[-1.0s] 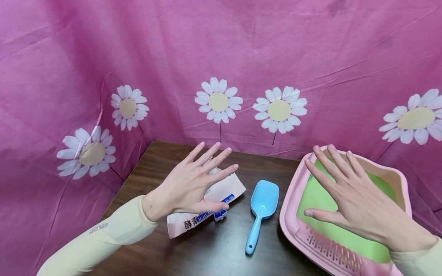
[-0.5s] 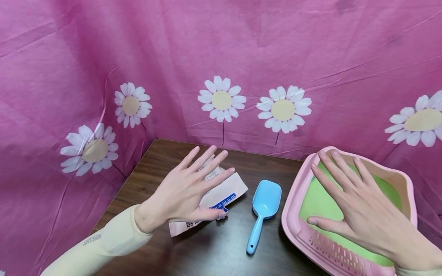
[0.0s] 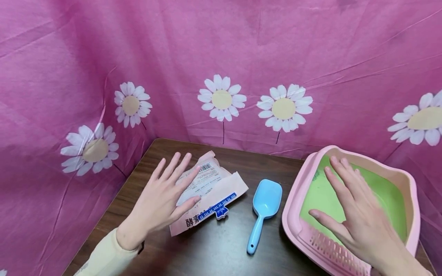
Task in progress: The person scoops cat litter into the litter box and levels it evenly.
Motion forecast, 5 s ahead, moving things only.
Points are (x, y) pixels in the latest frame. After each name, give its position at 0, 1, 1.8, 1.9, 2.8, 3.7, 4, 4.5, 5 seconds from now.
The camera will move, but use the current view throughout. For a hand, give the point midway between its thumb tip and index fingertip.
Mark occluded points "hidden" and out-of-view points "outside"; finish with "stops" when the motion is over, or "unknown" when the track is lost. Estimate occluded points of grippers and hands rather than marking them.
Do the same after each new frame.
pale pink cat litter bag: (206, 192) (206, 192) (206, 192) (206, 192) (194, 190) stops
left hand: (203, 184) (167, 224) (187, 230) (187, 229) (189, 226) stops
right hand: (329, 193) (283, 191) (241, 208) (239, 210) (232, 214) (226, 212) stops

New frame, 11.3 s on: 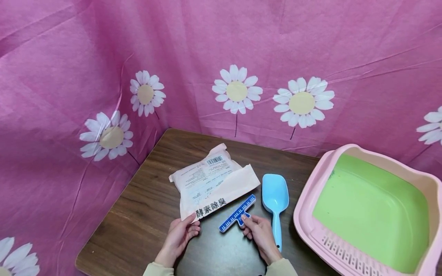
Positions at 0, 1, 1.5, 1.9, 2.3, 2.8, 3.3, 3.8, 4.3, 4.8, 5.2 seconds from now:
dark blue bag clip: (238, 215) (243, 226) (243, 230) (242, 231) stops
right hand: (245, 221) (251, 232) (251, 236) stops

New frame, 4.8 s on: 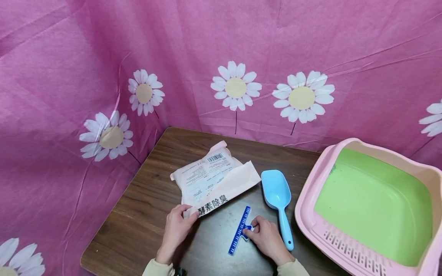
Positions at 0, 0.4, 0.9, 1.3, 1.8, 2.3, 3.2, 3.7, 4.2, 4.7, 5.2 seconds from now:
left hand: (199, 215) (202, 213) (206, 212) (208, 211) (210, 215) (212, 220) (214, 226) (215, 226) (219, 224) (220, 220) (224, 217)
right hand: (252, 233) (252, 233) (253, 229) (252, 223) (247, 216) (242, 212) (244, 207) stops

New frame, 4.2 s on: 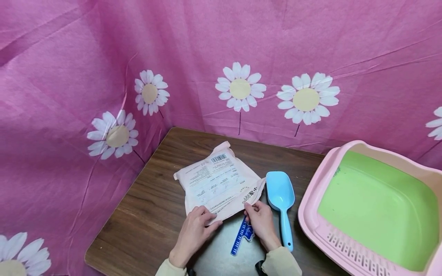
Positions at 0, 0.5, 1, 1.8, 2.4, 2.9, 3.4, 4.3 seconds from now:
left hand: (222, 224) (223, 220) (227, 216) (223, 215) (223, 212) (221, 209) (221, 209) (221, 205)

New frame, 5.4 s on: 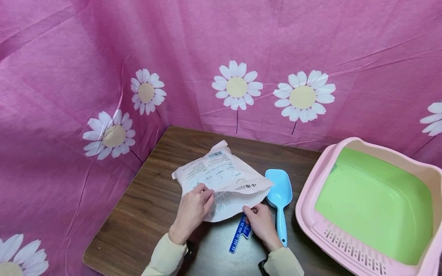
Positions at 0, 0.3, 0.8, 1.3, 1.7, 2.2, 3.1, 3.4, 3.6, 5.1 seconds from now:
left hand: (218, 197) (216, 192) (214, 183) (212, 177) (211, 172) (208, 167) (208, 165) (210, 167) (210, 167) (216, 156)
right hand: (249, 213) (249, 213) (247, 212) (250, 211) (252, 209) (253, 209) (258, 210) (271, 215) (280, 219) (283, 226)

